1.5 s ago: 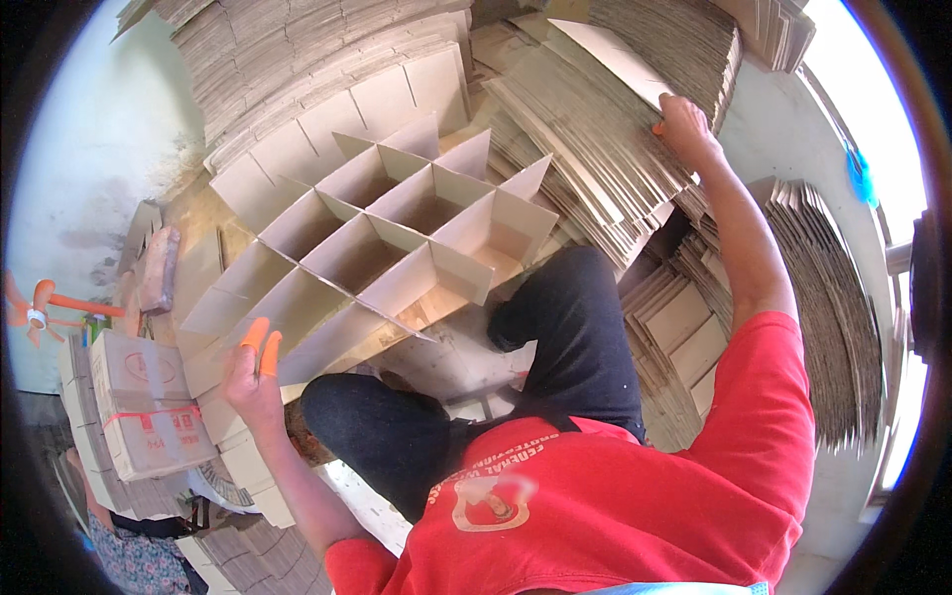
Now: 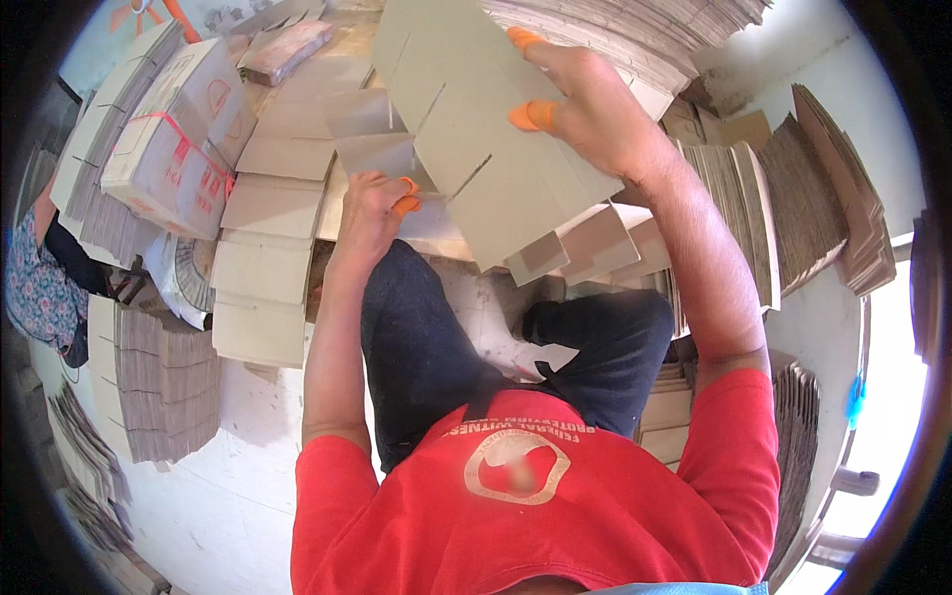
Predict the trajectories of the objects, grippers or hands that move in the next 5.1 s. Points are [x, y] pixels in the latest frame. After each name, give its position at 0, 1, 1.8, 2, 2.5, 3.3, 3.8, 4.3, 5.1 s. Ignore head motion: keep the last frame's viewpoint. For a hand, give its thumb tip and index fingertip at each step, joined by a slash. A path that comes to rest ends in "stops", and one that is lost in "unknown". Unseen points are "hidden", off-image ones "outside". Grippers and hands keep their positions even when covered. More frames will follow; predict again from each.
assembled cardboard divider grid: [513, 216] [520, 159] [499, 172] [506, 184] [526, 191] [377, 61] [284, 181] stops
short slotted cardboard strip: [483, 126] [422, 132] [431, 175] [443, 175] hidden hidden hidden hidden hidden
left hand: [413, 202]/[414, 190] [419, 188]/[418, 175] [429, 206]/[432, 155] [440, 172]/[455, 126] [454, 150]/[462, 135] [309, 181]/[313, 145] [425, 198]/[408, 155] [396, 157]/[398, 146] [550, 249]/[561, 168]
right hand: [522, 108]/[519, 56] [459, 165]/[454, 132] [547, 129]/[570, 123] [537, 184]/[540, 170] [567, 193]/[580, 168] [596, 182]/[598, 139] [549, 200]/[549, 190] [591, 213]/[580, 207] [577, 174]/[543, 161]

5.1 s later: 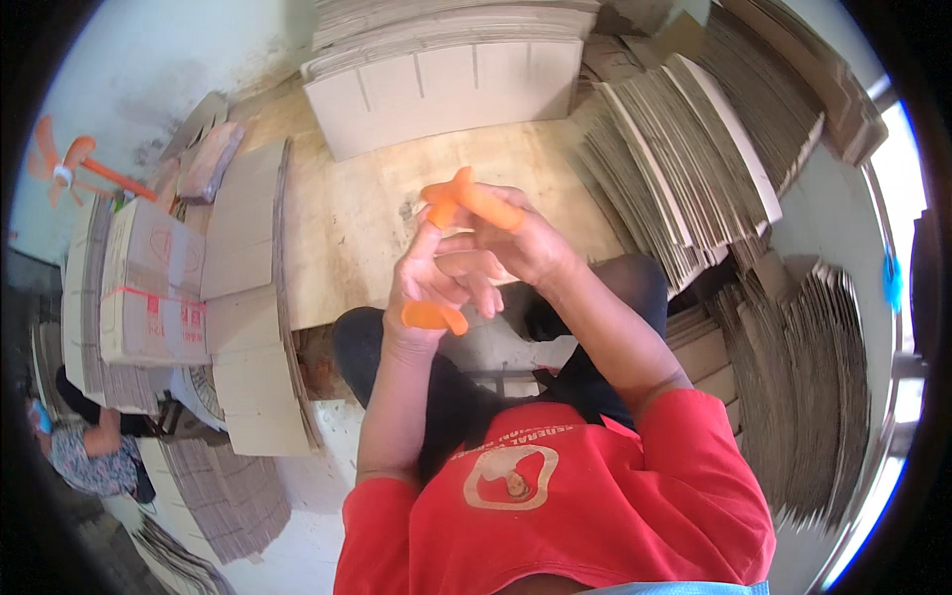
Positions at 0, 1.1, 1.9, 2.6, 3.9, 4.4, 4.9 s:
short slotted cardboard strip: [732, 131] [732, 131] [731, 126] [747, 74] [639, 67] [609, 69] [606, 67]
long slotted cardboard strip: [446, 92] [446, 92] [446, 92] [446, 92] [448, 89] [435, 128] [433, 142]
left hand: [447, 306]/[456, 196] [517, 268]/[504, 254] [519, 220]/[527, 198] [488, 94]/[471, 64] [478, 61]/[484, 53] [488, 103]/[493, 103] [498, 116]/[505, 118]
right hand: [467, 200]/[435, 198] [580, 249]/[541, 253] [728, 175]/[740, 177] [765, 118]/[789, 87] [673, 99]/[697, 61] [647, 94]/[661, 61] [642, 93]/[657, 51]

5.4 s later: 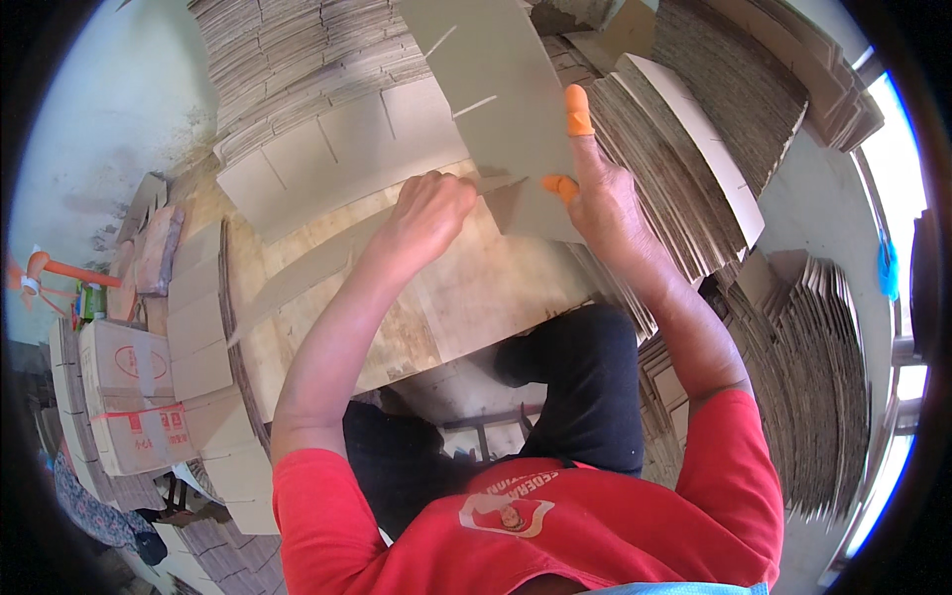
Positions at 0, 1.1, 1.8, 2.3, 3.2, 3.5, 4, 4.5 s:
short slotted cardboard strip: [498, 97] [509, 103] [514, 100] [510, 112] [516, 133] stops
long slotted cardboard strip: [364, 242] [431, 221] [433, 259] [422, 292] [426, 314] [448, 300] [472, 282] [462, 300]
long slotted cardboard strip: [345, 153] [354, 153] [348, 166] [339, 189] [408, 255] [437, 246] [451, 235] [446, 245]
long slotted cardboard strip: hidden hidden hidden [326, 142] [326, 142] [326, 142] [364, 135] [339, 151]
left hand: [446, 206]/[449, 206] [401, 108]/[401, 80] [402, 122]/[409, 114] [398, 134]/[412, 136] [447, 172]/[419, 138] [411, 107]/[391, 71] [398, 95]/[402, 79] [401, 113]/[413, 104]
right hand: [564, 183]/[579, 95] [547, 209]/[570, 140] [551, 216]/[579, 150] [568, 239]/[582, 161] [552, 262]/[567, 194] [550, 265]/[567, 198] [544, 263]/[555, 202] [547, 263]/[564, 204]

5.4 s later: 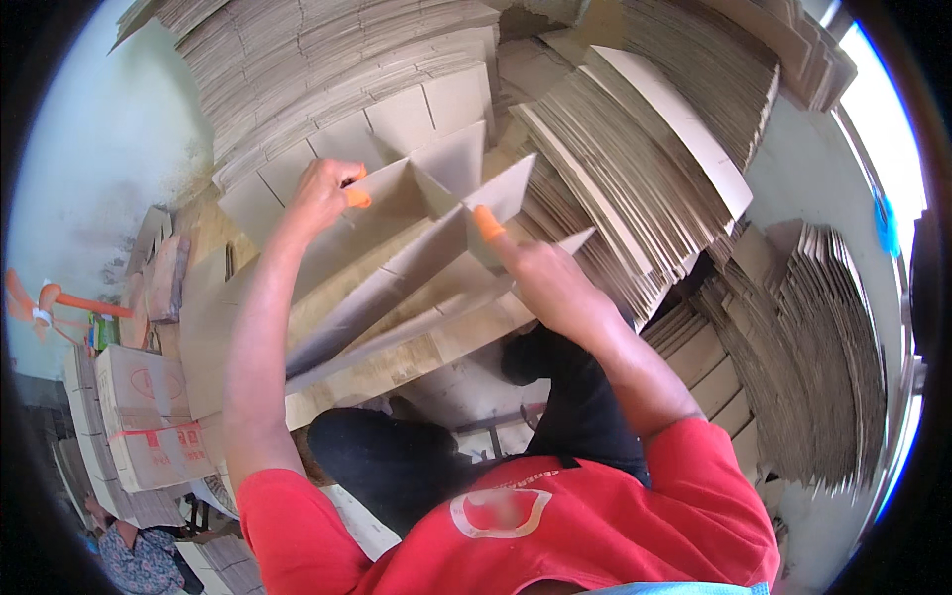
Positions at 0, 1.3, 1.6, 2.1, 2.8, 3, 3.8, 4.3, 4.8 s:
short slotted cardboard strip: [458, 216] [488, 251] [490, 252] hidden hidden hidden hidden hidden [435, 198]
long slotted cardboard strip: [431, 320] [419, 337] [422, 349] [389, 385] [380, 388] [384, 386] [365, 378] stops
long slotted cardboard strip: [394, 275] [379, 281] [378, 293] [324, 333] stops
long slotted cardboard strip: [350, 216] [285, 284] [285, 284] [285, 284] [285, 284] [285, 284] [289, 273] [297, 274] [301, 271]
short slotted cardboard strip: [681, 122] [660, 101] [703, 94] [460, 216] [427, 239] [418, 232] [417, 217] [414, 221] [408, 253]
left hand: [364, 200]/[349, 191] [385, 336]/[374, 321] [389, 348]/[379, 338] [406, 350]/[393, 338] [408, 346]/[397, 334] [409, 346]/[399, 332] [300, 252]/[290, 233] [297, 250]/[291, 253] [296, 248]/[288, 253]
right hand: [531, 272]/[486, 210] [713, 176]/[718, 179] [744, 126]/[741, 95] [582, 216]/[585, 200] [508, 276]/[484, 218] [501, 267]/[474, 213] [494, 256]/[476, 207] [501, 254]/[487, 215] [477, 293]/[428, 245]

